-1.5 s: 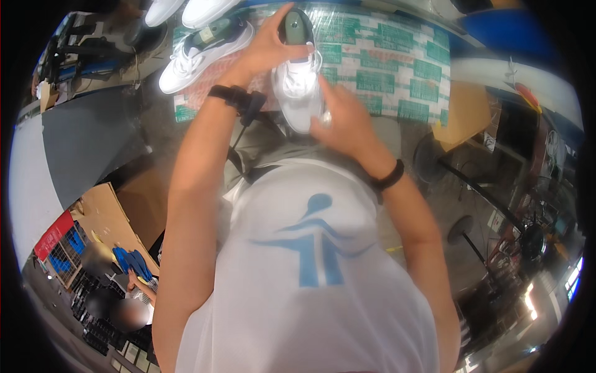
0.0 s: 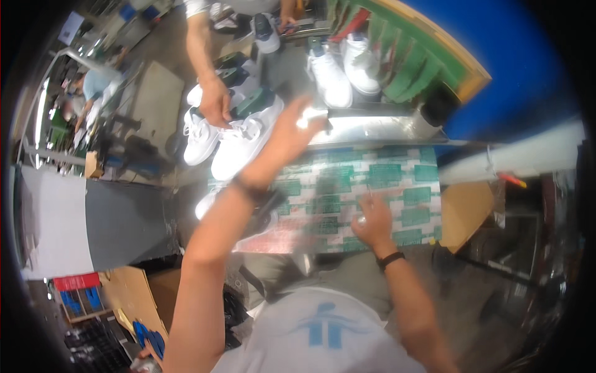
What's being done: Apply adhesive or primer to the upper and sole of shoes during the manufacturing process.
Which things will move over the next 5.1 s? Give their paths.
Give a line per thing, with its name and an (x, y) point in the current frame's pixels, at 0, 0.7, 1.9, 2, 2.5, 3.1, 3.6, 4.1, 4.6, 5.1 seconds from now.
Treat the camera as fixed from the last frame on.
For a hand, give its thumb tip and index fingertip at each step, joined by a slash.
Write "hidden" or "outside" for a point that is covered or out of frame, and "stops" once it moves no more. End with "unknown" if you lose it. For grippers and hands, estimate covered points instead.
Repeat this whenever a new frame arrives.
white sneaker on green last: (330, 76) (332, 64) (257, 248) (257, 248) (257, 248) (287, 250) (283, 252) (289, 246) (309, 247) (327, 250)
small metal lace hook tool: (361, 219) (365, 224) (368, 212) (371, 211) (350, 225) (317, 244) (324, 238) (322, 234) (320, 255) (330, 238)
left hand: (321, 123)/(308, 98) (330, 52)/(323, 54) outside/(336, 369) outside (327, 262)/(330, 248) (295, 187)/(291, 181) (322, 196)/(321, 164) (319, 197)/(316, 161) (318, 199)/(315, 157) (327, 192)/(322, 155)
right hand: (357, 216)/(362, 201) (359, 220)/(362, 206) (364, 209)/(367, 198) (365, 208)/(368, 197) (365, 213)/(373, 193) (314, 244)/(315, 210) (311, 247)/(320, 212) (308, 238)/(315, 213) (311, 263)/(316, 233) (323, 240)/(332, 208)

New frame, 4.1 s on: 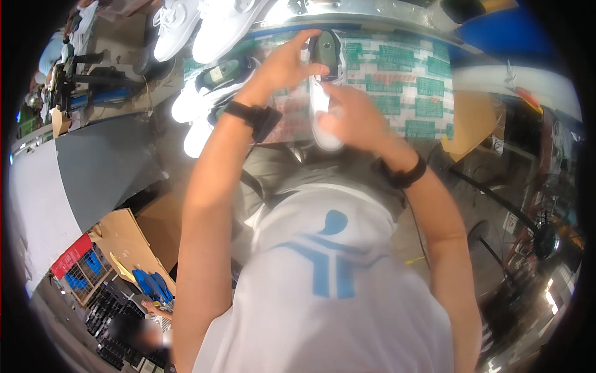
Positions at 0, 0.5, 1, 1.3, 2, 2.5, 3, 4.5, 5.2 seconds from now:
white sneaker on green last: (326, 89) (358, 88) (379, 98) (401, 105) (385, 107) (369, 103) (370, 102) (374, 105) (367, 102)
small metal lace hook tool: (333, 112) (331, 137) (343, 117) (392, 166) (346, 140) (327, 133) (348, 155) (341, 141) (317, 144)
left hand: (325, 72)/(318, 36) (323, 74)/(317, 31) (333, 67)/(326, 30) (331, 64)/(324, 29) (332, 66)/(324, 29) stops
right hand: (317, 116)/(323, 88) (323, 148)/(325, 112) (334, 119)/(344, 81) (377, 165)/(386, 141) (339, 145)/(349, 106) (317, 135)/(328, 93) (330, 159)/(338, 119) (332, 142)/(343, 105) (309, 146)/(320, 106)

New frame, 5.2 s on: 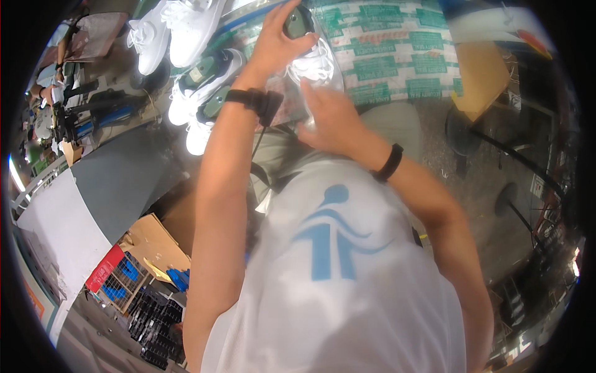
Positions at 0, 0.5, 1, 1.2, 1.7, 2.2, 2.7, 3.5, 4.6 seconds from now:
white sneaker on green last: (314, 65) (309, 66) (310, 65) (309, 62) (314, 62) (319, 52) (171, 4) outside outside
small metal lace hook tool: (308, 121) (307, 121) (336, 117) (330, 125) (378, 61) (380, 60) (381, 60) (386, 65) (380, 66)
left hand: (314, 37)/(297, 2) (312, 37)/(297, 2) (314, 38)/(298, 2) (311, 34)/outside (327, 68)/(283, 41) (332, 54)/(294, 35) (176, 21)/(137, 0) outside outside
right hand: (302, 124)/(303, 81) (301, 128)/(301, 89) (328, 119)/(328, 78) (325, 126)/(328, 84) (369, 60)/(381, 29) (373, 57)/(386, 26) (374, 58)/(387, 27) (380, 66)/(392, 34) (372, 67)/(383, 34)

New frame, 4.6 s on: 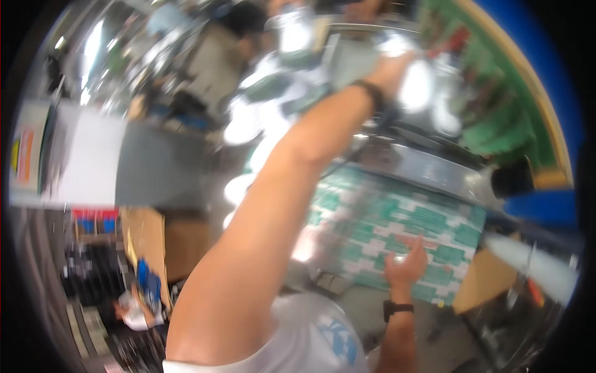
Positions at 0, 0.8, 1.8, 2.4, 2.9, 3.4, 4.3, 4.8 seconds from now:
white sneaker on green last: (410, 75) (357, 235) (347, 246) (350, 240) (344, 236) (347, 239) (342, 240) (341, 241)
small metal lace hook tool: (399, 258) (401, 247) (357, 277) (346, 281) (331, 264) (337, 267) (349, 274) (362, 301)
left hand: (414, 58)/(416, 59) (370, 245)/(357, 227) (349, 242)/(353, 246) (331, 252)/(335, 257) (350, 208)/(358, 178) (362, 223)/(383, 196) (359, 227)/(372, 196) (359, 223)/(371, 194)
right hand: (393, 254)/(418, 234) (395, 242)/(405, 229) (349, 274)/(360, 242) (351, 255)/(352, 232) (327, 260)/(343, 235) (286, 278)/(295, 258) (338, 270)/(358, 243) (349, 300)/(369, 274)

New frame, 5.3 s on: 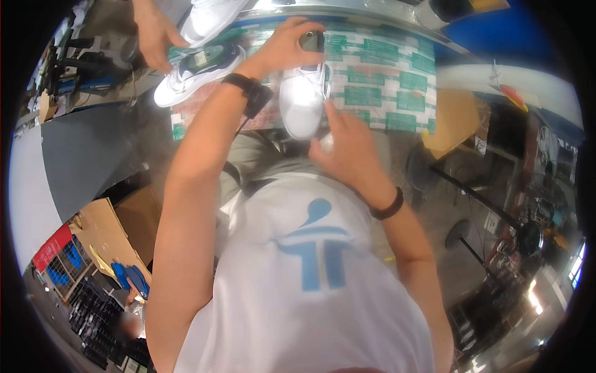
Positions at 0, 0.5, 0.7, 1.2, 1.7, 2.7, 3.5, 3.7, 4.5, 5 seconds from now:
white sneaker on green last: (304, 86) (301, 80) (297, 85) (304, 83) (309, 84) (302, 79) (259, 70) (226, 72) (114, 17) outside
small metal lace hook tool: (326, 141) (295, 108) (316, 147) (297, 120) (325, 119) (322, 138) (304, 122) (345, 105) (355, 83) (353, 88)
left hand: (319, 58)/(321, 28) (323, 58)/(324, 29) (322, 58)/(323, 28) (322, 58)/(323, 28) (320, 59)/(324, 27) (311, 56)/(314, 19) (283, 77)/(272, 50) (251, 82)/(244, 55) (124, 23)/(99, 21) outside
right hand: (314, 139)/(328, 99) (278, 118)/(291, 84) (298, 153)/(304, 113) (286, 126)/(301, 89) (314, 122)/(327, 86) (314, 137)/(326, 97) (299, 126)/(299, 104) (336, 103)/(342, 84) (350, 79)/(354, 62) (349, 84)/(353, 67)

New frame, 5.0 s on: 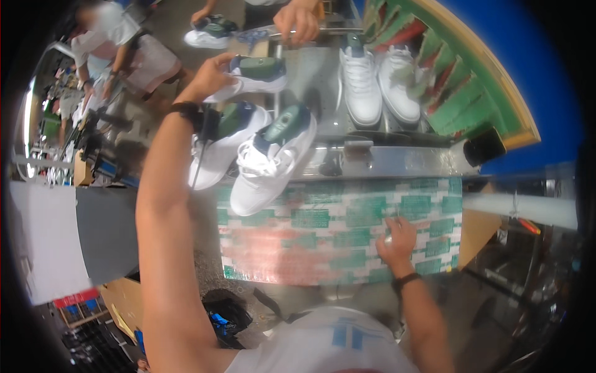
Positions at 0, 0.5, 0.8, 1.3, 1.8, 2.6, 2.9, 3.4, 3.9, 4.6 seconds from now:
white sneaker on green last: (247, 77) (282, 79) (282, 79) (282, 79) (282, 79) hidden hidden hidden hidden hidden
white sneaker on green last: (359, 84) (359, 84) (359, 84) (346, 84) (353, 136) (332, 251) (324, 251) (325, 253) (330, 258) (329, 260)
small metal lace hook tool: (387, 240) (383, 240) (379, 238) (376, 241) (376, 239) (327, 287) (322, 282) (326, 295) (344, 300) (370, 306)
left hand: (236, 83)/(238, 59) (326, 104)/(313, 106) (422, 167)/(423, 152) (356, 73)/(343, 71) (342, 133)/(347, 124) (308, 232)/(299, 207) (330, 236)/(327, 196) (330, 231)/(328, 196) (333, 231)/(333, 196) (339, 234)/(329, 193)
right hand: (384, 235)/(389, 220) (381, 236)/(386, 221) (378, 234)/(383, 220) (375, 236)/(380, 221) (375, 236)/(381, 220) (321, 282)/(325, 257) (313, 288)/(313, 264) (319, 291)/(318, 267) (296, 301)/(293, 284) (360, 301)/(364, 276)

